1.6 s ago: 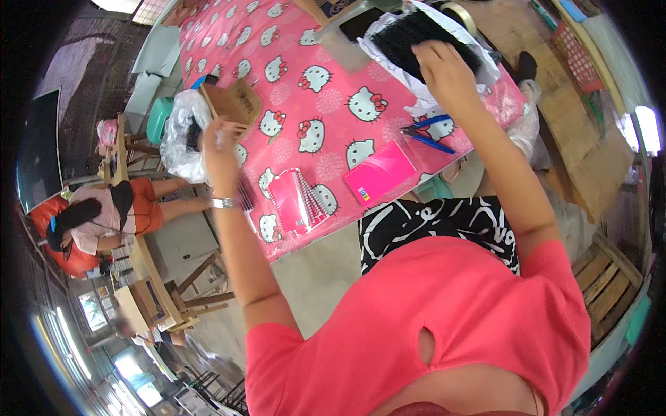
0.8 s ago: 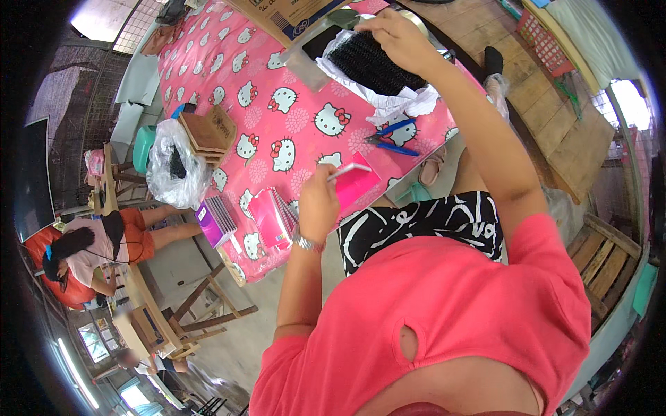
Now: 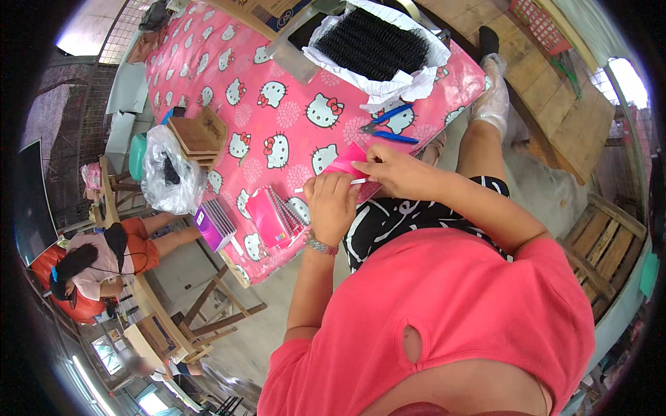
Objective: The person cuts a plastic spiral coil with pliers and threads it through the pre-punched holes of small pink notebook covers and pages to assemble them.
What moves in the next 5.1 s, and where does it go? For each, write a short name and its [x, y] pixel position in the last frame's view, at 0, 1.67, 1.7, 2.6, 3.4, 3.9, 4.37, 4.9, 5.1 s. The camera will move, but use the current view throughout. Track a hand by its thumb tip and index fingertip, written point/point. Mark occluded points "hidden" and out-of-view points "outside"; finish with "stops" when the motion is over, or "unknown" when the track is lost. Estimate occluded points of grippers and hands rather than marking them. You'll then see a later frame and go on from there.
blue-handled pliers: [384, 126] [384, 126] [384, 126] [384, 126] [384, 126] [384, 126] [384, 126] [357, 196] [327, 207]
small pink notebook: [355, 188] [346, 187] [348, 185] [342, 186] [329, 202] [329, 198] [333, 175] [326, 174] [327, 172]
black spiral coil: hidden [352, 185] [352, 182] [343, 182] [318, 192] [319, 186] [318, 172] stops
left hand: [357, 188]/[351, 179] [349, 191]/[342, 180] [349, 190]/[342, 179] [349, 190]/[337, 176] [330, 193]/[326, 181] [329, 189]/[321, 176] [314, 190]/[305, 183] [306, 192]/[301, 188] [307, 194]/[303, 190]
right hand: [375, 184]/[354, 167] [368, 194]/[366, 179] [370, 194]/[369, 179] [366, 193]/[364, 182] [341, 199]/[340, 189] [339, 191]/[342, 184] [341, 150]/[355, 144] [365, 197]/[357, 163] [337, 220]/[321, 192]

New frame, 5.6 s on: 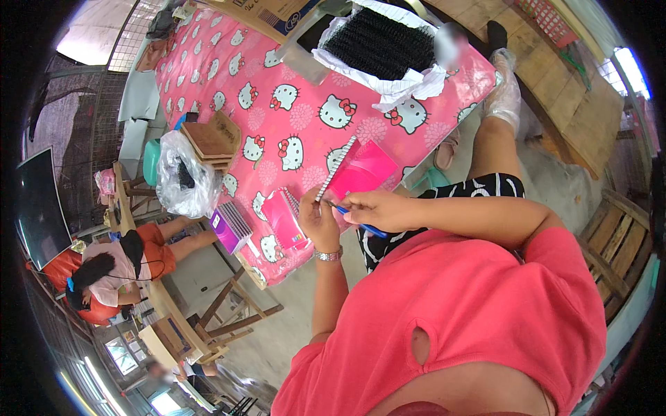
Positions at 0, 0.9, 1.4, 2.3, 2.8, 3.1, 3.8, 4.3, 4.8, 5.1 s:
blue-handled pliers: [352, 216] [393, 214] [388, 214] [393, 213] [397, 206] [398, 131] stops
small pink notebook: [341, 173] [352, 187] [352, 185] [351, 183] [325, 197] [272, 222] [285, 219] stops
small pink notebook: [367, 172] [367, 172] [367, 172] [367, 172] [367, 172] [367, 172] [367, 172] [369, 170] [354, 178] [361, 182]
black spiral coil: [336, 168] [369, 186] [370, 185] [369, 183] [343, 192] [283, 216] [298, 212] stops
left hand: [322, 198]/[317, 189] [360, 217]/[366, 229] [360, 209]/[370, 217] [359, 208]/[369, 221] [339, 220]/[352, 227] [288, 236]/[302, 233] [189, 212]/[199, 191] [357, 164]/[353, 155] [347, 177]/[344, 169] [355, 183]/[353, 168]
right hand: [348, 216]/[343, 217] [398, 210]/[389, 200] [402, 216]/[393, 199] [403, 215]/[394, 198] [399, 220]/[396, 202] [399, 145]/[392, 124] [386, 81]/[383, 73] [378, 45]/[379, 38] [378, 18]/[368, 1] [385, 145]/[370, 142]

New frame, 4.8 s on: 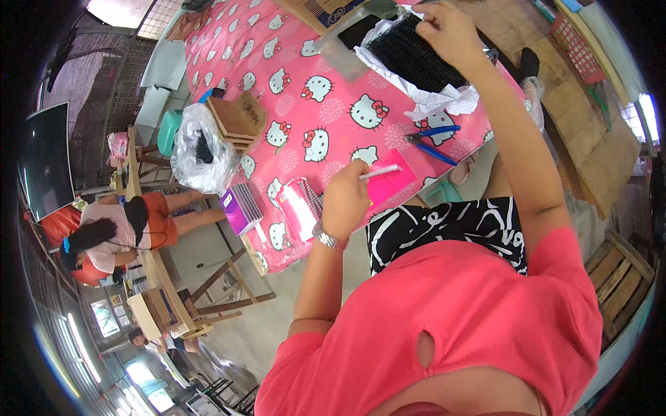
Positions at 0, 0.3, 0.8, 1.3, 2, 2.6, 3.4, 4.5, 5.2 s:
small pink notebook: [379, 183] [384, 188] [386, 188] [387, 188] [390, 189] [391, 189] [382, 194] stops
black spiral coil: hidden hidden [402, 179] [405, 181] [404, 184] [400, 187] [391, 186] stops
left hand: [366, 180]/[364, 172] [373, 187]/[373, 172] [383, 187]/[375, 178] [387, 186]/[381, 176] [389, 191]/[391, 176] [395, 195]/[394, 183] [383, 191]/[374, 184] [384, 192]/[379, 181] [389, 191]/[378, 183]
right hand: [418, 29]/[410, 11] [410, 154]/[395, 149] [414, 176]/[403, 170] [414, 182]/[401, 175] [410, 187]/[401, 177] [408, 198]/[406, 184] [403, 192]/[399, 179] stops

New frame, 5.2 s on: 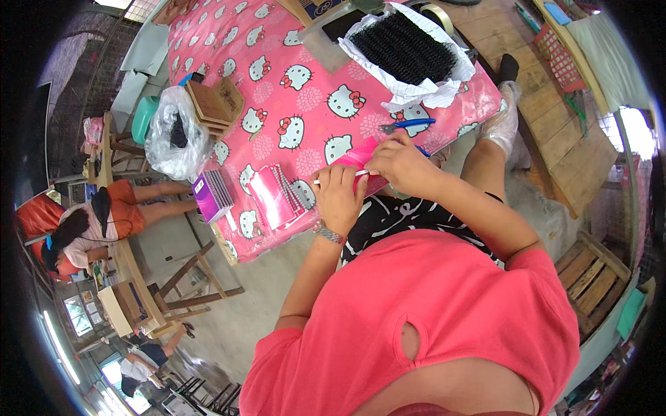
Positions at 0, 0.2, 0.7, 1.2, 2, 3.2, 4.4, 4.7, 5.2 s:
small pink notebook: [355, 180] [354, 178] [357, 178] [349, 178] [355, 179] [349, 182] [343, 184] [349, 164] [339, 155]
black spiral coil: [363, 173] [363, 171] [363, 172] [349, 169] [352, 171] [346, 175] [339, 176] [340, 156] [328, 152]
left hand: [364, 178]/[353, 169] [362, 177]/[351, 168] [363, 181]/[355, 170] [345, 178]/[338, 170] [348, 177]/[342, 171] [347, 179]/[341, 167] [342, 179]/[334, 168] [321, 176]/[317, 172] [327, 177]/[321, 179]
right hand: [378, 174]/[373, 170] [382, 176]/[371, 166] [383, 185]/[375, 171] [369, 177]/[364, 163] [370, 169]/[370, 161] [371, 183]/[368, 174] [357, 182]/[361, 171] [395, 141]/[397, 121] [401, 150]/[404, 124]

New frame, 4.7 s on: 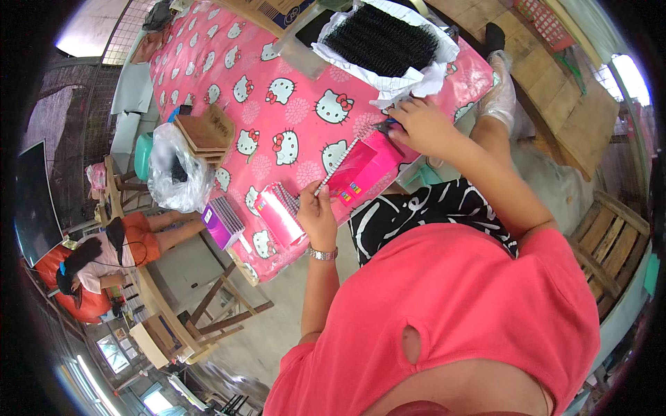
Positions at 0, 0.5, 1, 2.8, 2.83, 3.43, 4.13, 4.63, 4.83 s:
blue-handled pliers: [389, 127] [395, 133] [380, 168] [363, 182] [368, 170] [402, 125] stops
small pink notebook: [349, 170] [337, 163] [344, 164] [312, 170] [298, 176] [278, 211] [278, 217] stops
small pink notebook: [373, 172] [373, 172] [373, 172] [373, 172] [373, 172] [373, 172] [366, 164] [354, 180] [352, 180]
black spiral coil: [338, 163] [325, 162] [334, 160] [293, 173] [278, 180] [290, 205] stops
left hand: [323, 187]/[319, 183] [329, 187]/[324, 190] [327, 187]/[318, 184] [302, 205]/[293, 198] [292, 210]/[284, 204] [291, 220]/[280, 215] [346, 158]/[343, 148] [353, 180]/[352, 166] [362, 174]/[355, 164]
right hand: [390, 137]/[389, 116] [399, 146]/[396, 118] [386, 179]/[380, 147] [364, 193]/[357, 177] [372, 182]/[365, 163] [386, 62]/[384, 51] [373, 25]/[366, 15] [368, 31]/[365, 11] [363, 118]/[355, 111]

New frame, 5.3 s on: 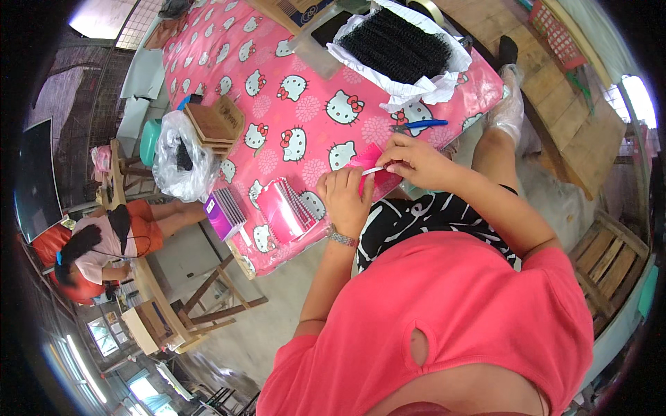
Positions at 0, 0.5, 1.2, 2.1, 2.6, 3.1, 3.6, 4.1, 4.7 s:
small pink notebook: [371, 180] [371, 174] [363, 186] [344, 189] [347, 185] [328, 186] [331, 183] [323, 179] [342, 176]
black spiral coil: [387, 165] [388, 166] [387, 172] [373, 173] [377, 175] [366, 170] [370, 172] [364, 171] [358, 176]
left hand: [370, 176]/[360, 172] [384, 174]/[378, 162] [386, 179]/[379, 167] [379, 181]/[368, 167] [374, 183]/[369, 167] [365, 180]/[359, 169] [367, 187]/[361, 172] [359, 183]/[352, 170] [358, 184]/[356, 174]
right hand: [392, 170]/[382, 165] [395, 170]/[387, 156] [395, 176]/[384, 160] [388, 184]/[385, 170] [389, 181]/[384, 170] [381, 178]/[376, 165] [380, 178]/[378, 169] [374, 172]/[371, 160] [375, 178]/[372, 172]

